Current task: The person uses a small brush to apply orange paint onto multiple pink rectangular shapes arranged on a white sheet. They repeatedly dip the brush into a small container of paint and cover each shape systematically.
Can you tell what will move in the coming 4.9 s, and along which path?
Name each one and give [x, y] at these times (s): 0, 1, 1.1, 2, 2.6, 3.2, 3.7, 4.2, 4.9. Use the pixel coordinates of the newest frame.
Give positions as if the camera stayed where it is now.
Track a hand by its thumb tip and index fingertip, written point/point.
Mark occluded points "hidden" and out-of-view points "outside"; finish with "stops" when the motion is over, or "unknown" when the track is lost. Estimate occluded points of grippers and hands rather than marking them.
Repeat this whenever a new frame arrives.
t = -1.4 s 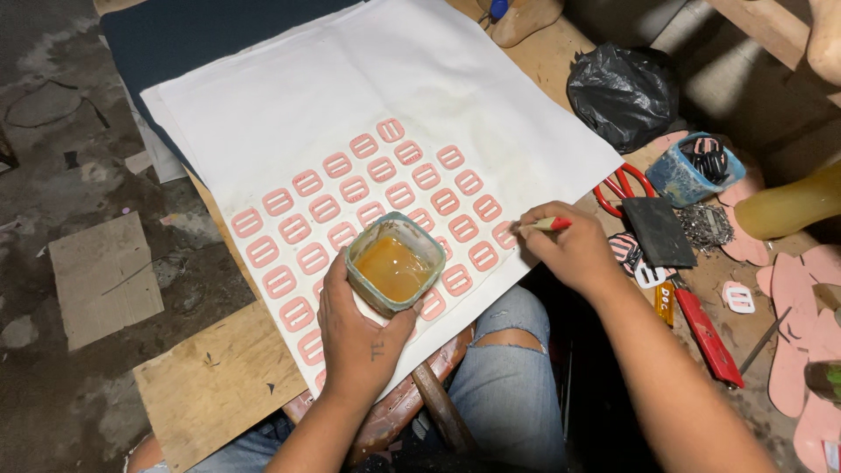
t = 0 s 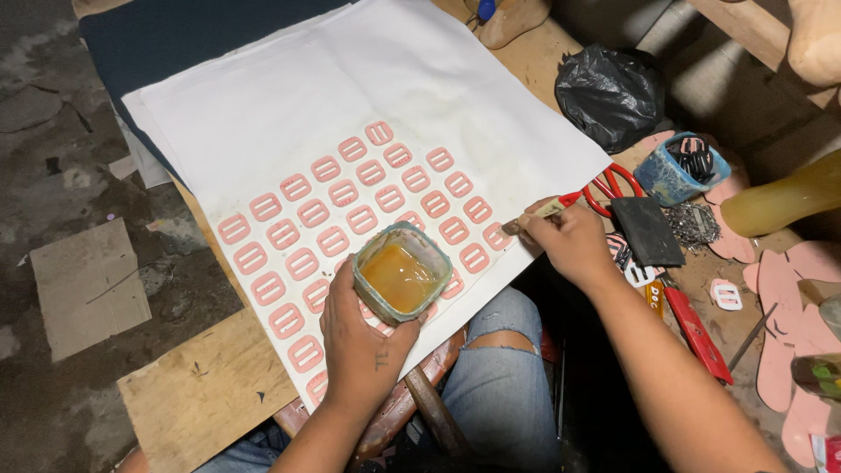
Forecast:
small square container of orange paint: [402, 272] [416, 275] [421, 276] [407, 259] [406, 262] [409, 262] [407, 264] [407, 263] [407, 276]
small brush with red-tipped handle: [541, 213] [501, 262] [471, 274] [548, 211] [541, 231] [514, 225] [555, 233] [524, 214] [428, 272]
left hand: [420, 315]/[351, 256] [415, 317]/[370, 253] [424, 318]/[378, 256] [431, 304]/[360, 246] stops
right hand: [523, 217]/[521, 222] [481, 275]/[478, 261] [454, 286]/[457, 268] [533, 213]/[532, 224] [521, 230]/[519, 248] [502, 239]/[495, 231] [539, 240]/[531, 233] [506, 231]/[510, 229] [418, 288]/[417, 270]

